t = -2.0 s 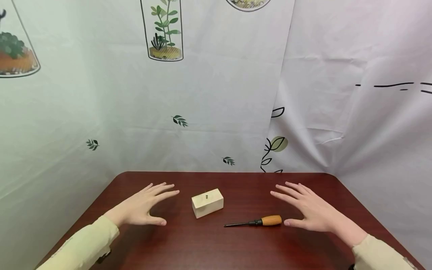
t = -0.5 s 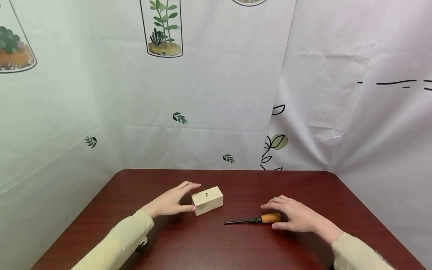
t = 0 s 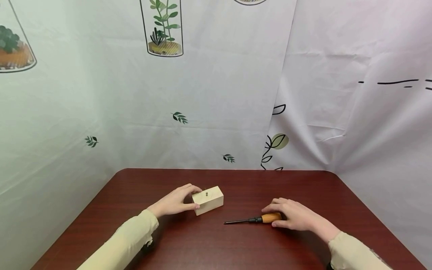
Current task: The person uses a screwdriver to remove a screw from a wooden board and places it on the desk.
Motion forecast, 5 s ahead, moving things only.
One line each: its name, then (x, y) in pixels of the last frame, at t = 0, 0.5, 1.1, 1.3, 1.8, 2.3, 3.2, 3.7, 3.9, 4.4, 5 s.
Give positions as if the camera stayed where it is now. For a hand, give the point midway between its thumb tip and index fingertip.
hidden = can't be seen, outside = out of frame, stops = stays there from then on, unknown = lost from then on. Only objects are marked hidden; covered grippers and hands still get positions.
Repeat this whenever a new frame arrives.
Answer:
light wooden block: (208, 201) (208, 201) (210, 202) (211, 202) (216, 204) (221, 207) (230, 214) (231, 216) (231, 216) (230, 220) (230, 222)
orange-handled screwdriver: (259, 220) (259, 220) (262, 217) (262, 214) (261, 208) (261, 204) (250, 180) (243, 179) (242, 180) (240, 186) (238, 184)
small metal screw: (207, 194) (207, 194) (208, 195) (210, 196) (215, 197) (220, 200) (229, 207) (230, 209) (230, 210) (229, 213) (229, 216)
left hand: (197, 202) (197, 202) (198, 202) (200, 202) (205, 204) (210, 207) (219, 214) (220, 215) (219, 215) (219, 220) (218, 221)
right hand: (265, 222) (266, 224) (271, 220) (272, 217) (269, 207) (266, 198) (253, 165) (245, 163) (245, 164) (241, 170) (234, 166)

